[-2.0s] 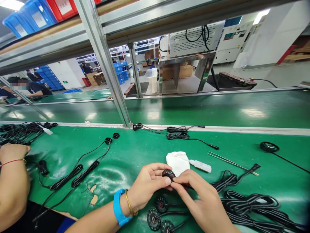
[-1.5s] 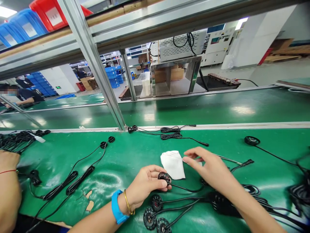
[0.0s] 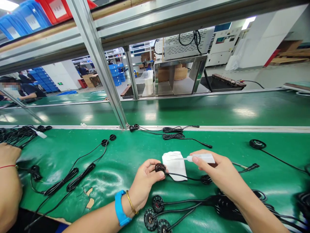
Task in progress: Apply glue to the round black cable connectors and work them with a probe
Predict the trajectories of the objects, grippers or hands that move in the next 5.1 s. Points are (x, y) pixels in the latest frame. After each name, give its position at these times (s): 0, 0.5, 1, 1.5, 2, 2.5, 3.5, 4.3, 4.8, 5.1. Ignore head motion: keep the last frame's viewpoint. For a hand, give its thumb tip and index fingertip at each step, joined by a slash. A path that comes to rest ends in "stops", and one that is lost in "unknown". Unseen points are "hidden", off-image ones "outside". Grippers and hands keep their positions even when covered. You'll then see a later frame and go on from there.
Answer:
small white glue bottle: (202, 159) (200, 166) (199, 169) (203, 169) (201, 171) (198, 163) (194, 159) stops
left hand: (167, 173)/(160, 165) (165, 171)/(158, 163) (166, 172)/(159, 163) (165, 172)/(158, 163) (165, 171)/(159, 163) (167, 173)/(161, 167) (169, 176)/(164, 168) (164, 181)/(165, 170) (172, 179)/(166, 162) (167, 173)/(164, 162)
right hand: (192, 157)/(190, 159) (190, 165)/(189, 166) (188, 168)/(187, 169) (191, 167)/(191, 168) (191, 169)/(191, 170) (193, 163)/(190, 159) (174, 178)/(172, 179) (172, 179)/(175, 188) (169, 176)/(174, 185) (174, 172)/(174, 177)

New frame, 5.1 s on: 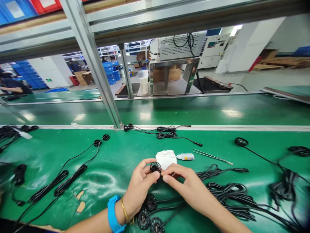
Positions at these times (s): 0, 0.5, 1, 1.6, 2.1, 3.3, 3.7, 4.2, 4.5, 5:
round black connector with cable: (155, 168) (158, 174) stops
metal tweezers probe: (213, 157) (210, 148) (182, 174) (173, 176) (177, 177) (191, 171) (178, 176) (174, 179) (182, 182) (178, 183)
left hand: (161, 172)/(159, 161) (166, 183)/(163, 170) (165, 183)/(164, 173) (163, 184)/(166, 177) (165, 183)/(166, 177) (164, 182)/(165, 173) (164, 182)/(165, 174) (164, 183)/(166, 176) (167, 182)/(166, 177) (168, 182)/(166, 178)
right hand: (168, 171)/(168, 176) (213, 150)/(215, 153) (175, 174)/(174, 177) (169, 176)/(166, 177) (170, 177)/(167, 178) (176, 171)/(175, 171) (171, 176)/(168, 176) (169, 176)/(166, 176) (170, 178)/(167, 179) (168, 178)/(165, 179)

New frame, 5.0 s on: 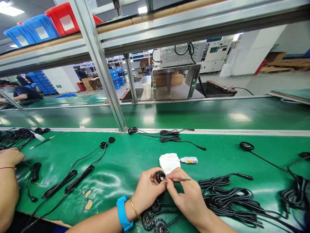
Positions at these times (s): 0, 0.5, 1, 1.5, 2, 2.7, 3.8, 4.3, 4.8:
round black connector with cable: (160, 177) (161, 177) (159, 174) (158, 171) (159, 171) (157, 181) (149, 181) stops
metal tweezers probe: (178, 179) (193, 170) (197, 155) (199, 158) stops
round black connector with cable: (130, 131) (130, 131) (130, 131) (130, 131) (130, 131) (130, 131) (130, 140) hidden hidden
left hand: (170, 183)/(169, 179) (168, 185)/(167, 176) (165, 181)/(164, 169) (163, 179)/(160, 160) (161, 176)/(162, 165) (161, 178)/(164, 167) (136, 139)/(134, 136) (139, 155)/(136, 147) (136, 154)/(135, 148)
right hand: (170, 178)/(167, 179) (181, 168)/(179, 166) (186, 161)/(186, 162) (168, 179)/(168, 185) (173, 177)/(171, 179) (169, 183)/(169, 188) (191, 154)/(192, 158) unknown

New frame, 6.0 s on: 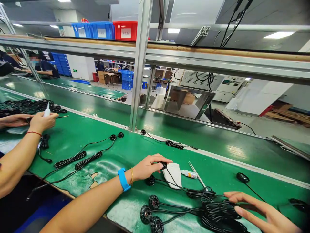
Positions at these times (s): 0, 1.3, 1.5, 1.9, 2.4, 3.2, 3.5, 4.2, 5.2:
round black connector with cable: (163, 165) (180, 165) (180, 165) (180, 169) (180, 171) (178, 174) (177, 173) (182, 173) (178, 172)
left hand: (164, 166)/(172, 163) (166, 164)/(170, 159) (167, 163)/(171, 160) (166, 164)/(172, 167) (168, 165)/(172, 170) (170, 167)/(169, 177) (169, 164)/(170, 177) (170, 165)/(173, 177) (169, 164)/(168, 177)

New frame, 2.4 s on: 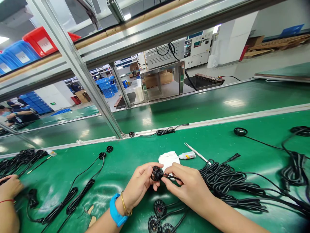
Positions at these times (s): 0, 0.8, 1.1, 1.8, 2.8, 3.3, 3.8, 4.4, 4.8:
round black connector with cable: (157, 173) (159, 177) (158, 176) (156, 180) (154, 179) (152, 177) (152, 177) (155, 174) (157, 173)
left hand: (153, 166)/(163, 167) (157, 167)/(164, 175) (155, 165)/(164, 175) (154, 166)/(165, 175) (154, 164)/(161, 177) (152, 162)/(160, 175) (151, 161)/(159, 173) (154, 164)/(160, 168) (160, 178)/(162, 162)
right hand: (166, 177)/(165, 178) (167, 175)/(167, 179) (166, 175)/(164, 173) (169, 177)/(161, 177) (172, 183)/(161, 177) (168, 177)/(167, 182) (170, 184)/(164, 179) (170, 186)/(164, 185) (166, 181)/(167, 188)

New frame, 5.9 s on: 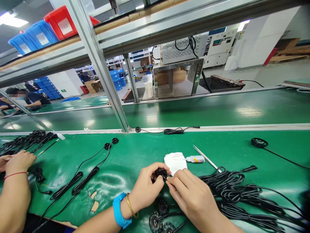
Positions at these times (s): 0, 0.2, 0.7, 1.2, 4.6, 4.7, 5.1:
small white glue bottle: (196, 159) (196, 159) (196, 159) (196, 159) hidden (201, 148) (198, 148)
round black connector with cable: (161, 173) (162, 174) (162, 176) (166, 174) (165, 182) (164, 181) (167, 177)
left hand: (162, 179)/(171, 172) (162, 180)/(172, 172) (164, 177)/(172, 174) (167, 181)/(173, 166) (171, 199)/(177, 178) (173, 196)/(176, 177) (174, 186)/(174, 173)

